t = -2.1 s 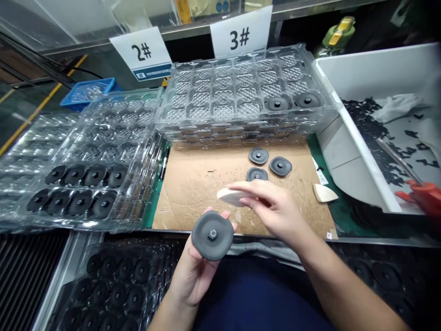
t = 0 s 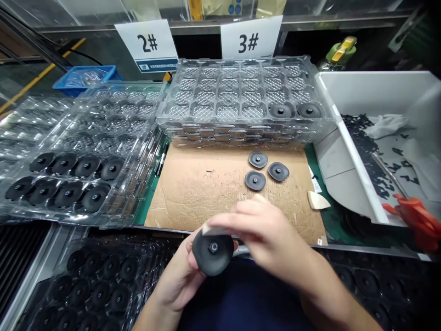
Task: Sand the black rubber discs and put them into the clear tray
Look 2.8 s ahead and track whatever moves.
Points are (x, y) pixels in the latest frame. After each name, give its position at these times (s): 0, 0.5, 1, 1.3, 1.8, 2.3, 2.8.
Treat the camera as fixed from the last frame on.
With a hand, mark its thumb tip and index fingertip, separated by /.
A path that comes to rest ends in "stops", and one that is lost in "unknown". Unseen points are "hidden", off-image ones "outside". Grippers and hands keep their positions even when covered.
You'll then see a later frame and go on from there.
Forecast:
black rubber disc: (213, 249) (203, 244) (211, 235) (209, 243) (211, 265) (224, 268) (110, 201)
cream wedge-shaped sanding sponge: (212, 229) (212, 210) (216, 204) stops
left hand: (204, 251)/(218, 225) (181, 257)/(203, 219) (210, 257)/(179, 205) (215, 262)/(172, 212) (219, 303)/(198, 212) (230, 257)/(218, 264) (85, 202)/(103, 205)
right hand: (224, 234)/(199, 234) (223, 204)/(211, 201) (232, 215)/(226, 209) (217, 243)/(212, 230) (223, 278)/(231, 271) (240, 208)/(234, 210) (206, 180)/(201, 184)

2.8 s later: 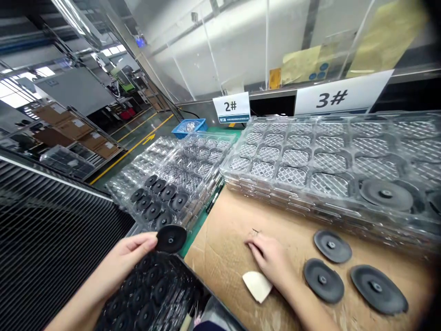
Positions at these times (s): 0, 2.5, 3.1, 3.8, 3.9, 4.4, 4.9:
black rubber disc: (171, 239) (193, 182) stops
black rubber disc: (323, 280) (246, 327) (225, 318) (209, 278) (211, 278) (226, 330) outside
cream wedge-shaped sanding sponge: (258, 285) (258, 285) (258, 285) (253, 279) (253, 270) (218, 308) outside
left hand: (159, 238)/(166, 240) outside/(229, 281) (206, 327)/(224, 280) (192, 276)/(206, 259) (193, 276)/(208, 259) (218, 315)/(236, 283) outside/(256, 306)
right hand: (251, 243)/(244, 244) outside (235, 326)/outside (261, 284)/(253, 267) (260, 281)/(253, 264) outside/(227, 302) outside

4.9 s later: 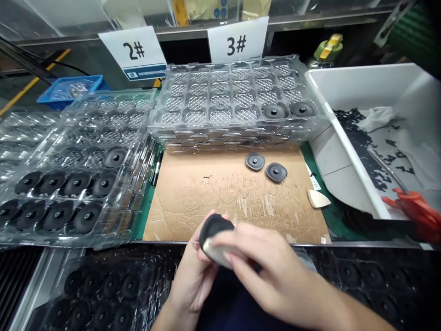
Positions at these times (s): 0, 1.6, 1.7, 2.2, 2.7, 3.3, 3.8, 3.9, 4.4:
black rubber disc: (216, 235) (216, 270) (216, 267) hidden hidden (207, 235) (202, 250) (206, 251) hidden
cream wedge-shaped sanding sponge: (218, 253) (229, 228) (234, 220) (205, 235) (179, 252) (224, 219) (210, 273) (226, 255) (192, 258)
left hand: (214, 243)/(214, 216) (214, 271)/(229, 240) (217, 264)/(229, 236) unknown
right hand: (221, 255)/(198, 246) (242, 232)/(229, 228) (242, 236)/(223, 225) (211, 248)/(188, 246) (212, 245)/(185, 243) (232, 231)/(217, 211) (219, 275)/(194, 271) (232, 262)/(213, 258) (212, 253)/(193, 254)

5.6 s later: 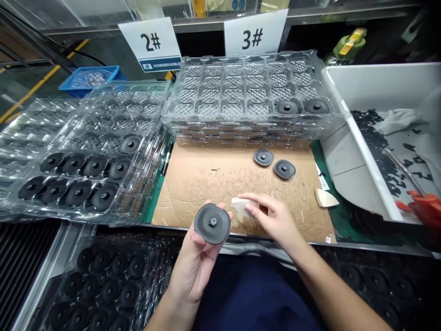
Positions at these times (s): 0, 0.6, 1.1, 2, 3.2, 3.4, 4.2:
black rubber disc: (212, 223) (211, 228) (216, 213) (216, 226) (212, 213) (217, 231) (222, 249)
cream wedge-shaped sanding sponge: (242, 206) (220, 247) (196, 215) (242, 226) (202, 234) (239, 230) (219, 209)
left hand: (198, 231)/(209, 205) (207, 238)/(209, 212) (212, 244)/(215, 219) (213, 237)/(212, 205) (210, 235)/(211, 208) (208, 236)/(212, 208) (197, 255)/(226, 222)
right hand: (244, 211)/(235, 204) (218, 246)/(201, 243) (223, 239)/(202, 218) (251, 238)/(232, 231) (218, 231)/(200, 222) (243, 232)/(226, 226) (224, 203)/(215, 197)

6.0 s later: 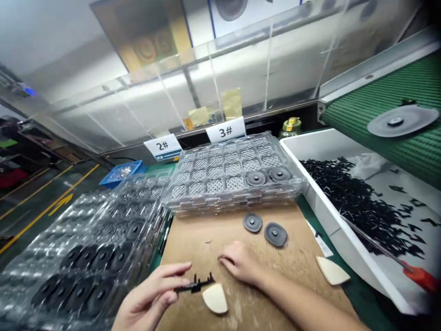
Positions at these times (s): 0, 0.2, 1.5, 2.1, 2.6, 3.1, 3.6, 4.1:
black rubber disc: (194, 286) (216, 198) (236, 181) stops
black rubber disc: (401, 120) (401, 120) (401, 120) (378, 131) (238, 313) outside outside (204, 329)
cream wedge-shaped sanding sponge: (215, 298) (215, 298) (215, 298) (215, 298) (215, 298) (215, 298) (220, 295) outside
left hand: (183, 276)/(192, 271) (212, 199)/(216, 199) (180, 283)/(184, 269) (176, 275)/(180, 266) (181, 297)/(184, 274) outside/(191, 311) outside/(184, 305) outside/(205, 297)
right hand: (220, 259)/(219, 259) (223, 254)/(217, 257) (225, 252)/(226, 248) (344, 151)/(347, 121) outside/(205, 285) outside/(206, 291) (221, 306)/(213, 293) outside

